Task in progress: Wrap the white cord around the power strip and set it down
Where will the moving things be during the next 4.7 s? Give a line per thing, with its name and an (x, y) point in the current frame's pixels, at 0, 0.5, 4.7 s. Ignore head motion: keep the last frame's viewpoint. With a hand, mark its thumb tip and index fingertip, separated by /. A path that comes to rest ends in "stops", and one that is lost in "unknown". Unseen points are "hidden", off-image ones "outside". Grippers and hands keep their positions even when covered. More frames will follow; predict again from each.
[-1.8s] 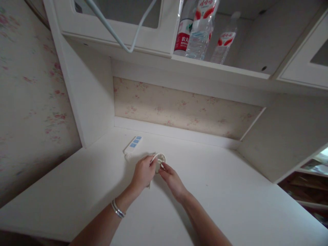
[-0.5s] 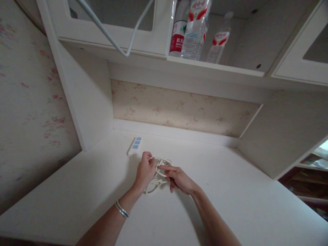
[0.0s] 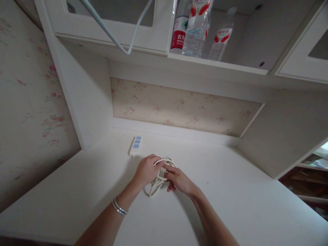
white cord with plug: (160, 175) (156, 175) (161, 140)
white power strip with blue sockets: (136, 145) (138, 148) (116, 145)
left hand: (164, 162)/(164, 165) (156, 152)/(155, 157) (148, 164)/(148, 167)
right hand: (166, 176)/(158, 166) (163, 178)/(154, 175) (124, 186)/(123, 187)

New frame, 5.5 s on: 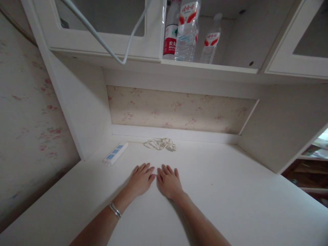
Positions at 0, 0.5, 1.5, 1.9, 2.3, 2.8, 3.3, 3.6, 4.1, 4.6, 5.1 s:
left hand: (154, 175)/(155, 168) (154, 175)/(155, 168) (154, 175)/(155, 168) (155, 176)/(155, 168) (155, 177)/(155, 169) (159, 173)/(161, 169) (188, 208)/(195, 197) (188, 211)/(194, 202) (177, 194)/(179, 200) (176, 190)/(179, 190) (186, 212)/(194, 215)
right hand: (159, 176)/(158, 169) (159, 176)/(158, 169) (159, 176)/(157, 169) (157, 176)/(158, 169) (157, 177)/(158, 168) (157, 175)/(157, 169) (156, 167)/(156, 166) stops

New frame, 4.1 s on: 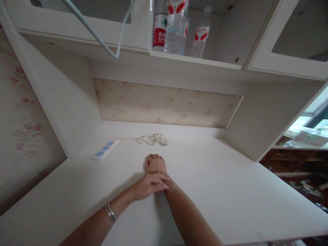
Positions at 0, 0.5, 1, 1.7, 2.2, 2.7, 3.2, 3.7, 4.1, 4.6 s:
white cord with plug: (153, 139) (153, 139) (153, 139) (153, 139) (152, 139) (154, 142) (156, 154) (150, 157) (150, 158) (152, 160)
left hand: (166, 184)/(169, 190) (166, 181)/(169, 181) (174, 199)/(181, 202) (158, 172)/(157, 180) (158, 171)/(158, 180) (158, 172)/(157, 181) (155, 166)/(158, 169) (155, 166)/(156, 163) (154, 167)/(156, 169) (153, 167)/(156, 169)
right hand: (148, 161)/(148, 161) (148, 161)/(148, 161) (148, 162)/(148, 160) (149, 160)/(149, 159) (161, 141)/(163, 138) (166, 143)/(164, 144) (165, 157)/(168, 156) (157, 165)/(157, 160) (157, 164)/(156, 165) (163, 159)/(161, 162)

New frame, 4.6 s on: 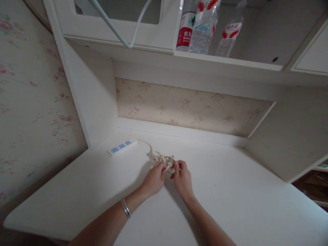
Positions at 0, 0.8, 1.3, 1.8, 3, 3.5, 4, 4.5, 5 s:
left hand: (166, 169)/(168, 172) (165, 164)/(165, 167) (162, 162)/(164, 168) (159, 160)/(164, 171) (167, 168)/(165, 177) (164, 167)/(163, 174) (163, 166)/(162, 163) (169, 177)/(170, 172) (168, 171)/(170, 172)
right hand: (176, 162)/(174, 165) (182, 159)/(180, 163) (181, 159)/(179, 159) unknown

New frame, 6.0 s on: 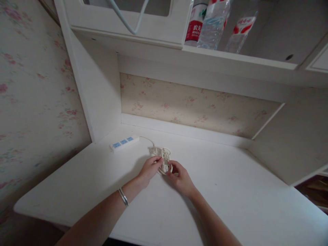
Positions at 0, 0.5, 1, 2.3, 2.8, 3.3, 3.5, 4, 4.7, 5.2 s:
white cord with plug: (163, 158) (167, 161) (167, 162) (168, 161) (168, 167) (168, 169) (169, 170) (164, 166) (164, 163) (167, 163)
left hand: (164, 159)/(165, 162) (162, 159)/(161, 165) (167, 164)/(167, 170) (167, 166)/(168, 166) (164, 162)/(166, 163) (165, 164)/(167, 161) (166, 166)/(166, 164) (165, 165)/(163, 164) (165, 167)/(163, 165) (166, 165)/(167, 165)
right hand: (169, 172)/(168, 163) (181, 167)/(179, 163) (174, 164)/(172, 159) (174, 171)/(171, 161) (171, 169)/(170, 166) (174, 164)/(170, 165) (177, 162)/(171, 158) (173, 175)/(166, 172) (157, 186)/(156, 178) (160, 181)/(156, 176)

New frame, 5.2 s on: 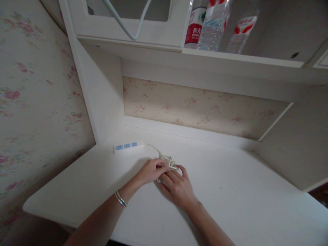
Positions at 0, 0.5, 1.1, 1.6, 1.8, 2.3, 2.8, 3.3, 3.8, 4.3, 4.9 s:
white cord with plug: (169, 165) (169, 165) (170, 164) (171, 168) (172, 170) (173, 170) (176, 170) (172, 171) (170, 171) stops
left hand: (168, 167)/(169, 167) (165, 162)/(168, 163) (169, 169)/(170, 164) (168, 170)/(171, 169) (168, 172)/(172, 171) (168, 176)/(171, 177) (170, 173)/(166, 180) (168, 162)/(171, 162) (165, 157)/(167, 158) (162, 156)/(164, 152) (163, 158)/(166, 154)
right hand: (162, 184)/(158, 178) (166, 181)/(162, 169) (171, 172)/(173, 166) (173, 173)/(175, 158) (181, 170)/(174, 159) (181, 168)/(177, 163) (198, 157)/(195, 156) (192, 158)/(187, 158) (181, 166)/(181, 155) (185, 181)/(178, 162) (190, 160)/(184, 156)

